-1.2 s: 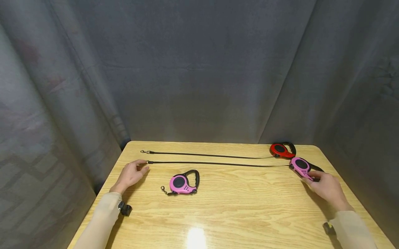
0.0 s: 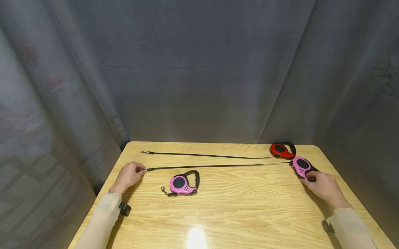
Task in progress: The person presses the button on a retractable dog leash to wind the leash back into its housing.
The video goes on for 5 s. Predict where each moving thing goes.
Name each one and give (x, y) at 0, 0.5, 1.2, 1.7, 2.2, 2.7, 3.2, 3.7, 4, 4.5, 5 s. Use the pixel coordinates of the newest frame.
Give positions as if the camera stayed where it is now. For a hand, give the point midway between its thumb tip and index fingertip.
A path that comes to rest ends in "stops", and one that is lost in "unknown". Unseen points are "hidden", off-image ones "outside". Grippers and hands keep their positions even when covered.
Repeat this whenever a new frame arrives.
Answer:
pink retractable dog leash: (304, 167) (304, 167) (304, 167) (305, 167) (312, 165) (316, 166) (318, 168) (317, 170) (311, 172) (304, 172) (300, 173)
left hand: (146, 173) (145, 175) (142, 171) (140, 173) (137, 169) (134, 168) (131, 167) (132, 165) (132, 166) (134, 166) (136, 166)
right hand: (310, 180) (309, 179) (311, 174) (316, 173) (323, 171) (328, 174) (331, 176) (332, 176) (324, 177) (317, 175) (312, 174)

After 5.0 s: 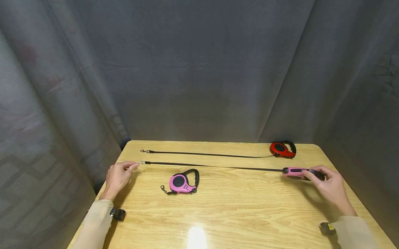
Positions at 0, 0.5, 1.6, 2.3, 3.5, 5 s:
pink retractable dog leash: (299, 172) (293, 174) (284, 176) (280, 175) (273, 175) (265, 176)
left hand: (136, 165) (137, 166) (139, 167) (140, 167) (143, 168) (147, 171)
right hand: (311, 174) (304, 175) (294, 176) (289, 176) (282, 176) (273, 178)

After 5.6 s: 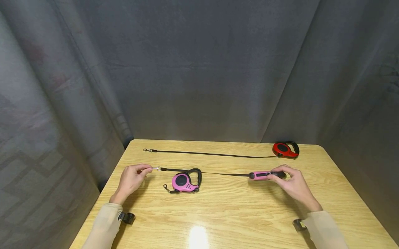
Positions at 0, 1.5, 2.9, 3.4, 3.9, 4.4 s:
pink retractable dog leash: (264, 176) (257, 174) (249, 173) (246, 173) (242, 174) (239, 175)
left hand: (152, 170) (155, 171) (161, 173) (163, 174) (166, 175) (168, 175)
right hand: (273, 178) (265, 176) (257, 175) (254, 175) (249, 176) (247, 176)

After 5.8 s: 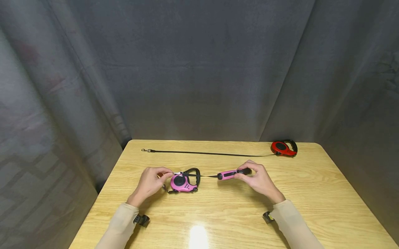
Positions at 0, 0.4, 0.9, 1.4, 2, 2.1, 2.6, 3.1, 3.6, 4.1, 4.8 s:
pink retractable dog leash: (231, 174) (230, 174) (229, 175) (227, 175) (224, 176) (224, 176) (222, 176) (220, 177) (218, 177) (218, 176) (222, 174)
left hand: (173, 176) (175, 177) (178, 177) (179, 177) (182, 178) (182, 178) (186, 178) (188, 179) (189, 180) (190, 180) (197, 187)
right hand: (238, 176) (237, 176) (236, 177) (234, 177) (231, 178) (231, 178) (229, 178) (226, 179) (224, 179) (224, 178) (228, 177)

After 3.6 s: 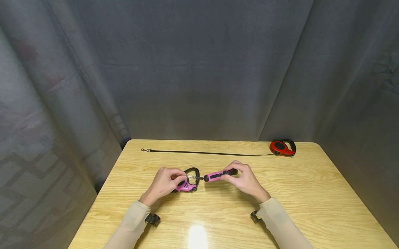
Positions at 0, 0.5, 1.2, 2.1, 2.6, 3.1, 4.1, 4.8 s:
pink retractable dog leash: (218, 176) (218, 176) (221, 174) (223, 174) (222, 172) (225, 175) (227, 180) (227, 180)
left hand: (188, 180) (189, 180) (197, 187) (214, 173) (217, 172) (220, 176) (223, 184) (220, 180)
right hand: (224, 178) (223, 178) (228, 177) (228, 180) (230, 177) (238, 175) (237, 183) (239, 181)

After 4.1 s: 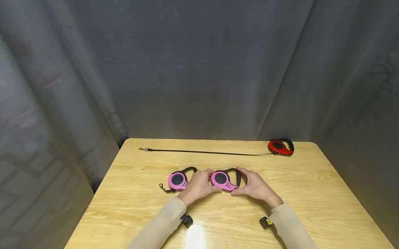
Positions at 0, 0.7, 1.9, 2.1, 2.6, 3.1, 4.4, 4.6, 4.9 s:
left hand: (221, 184) (219, 179) (183, 167) (178, 167) (170, 164) (159, 160) (151, 154) stops
right hand: (236, 182) (238, 180) (260, 168) (263, 166) (268, 164) (276, 161) (291, 154) stops

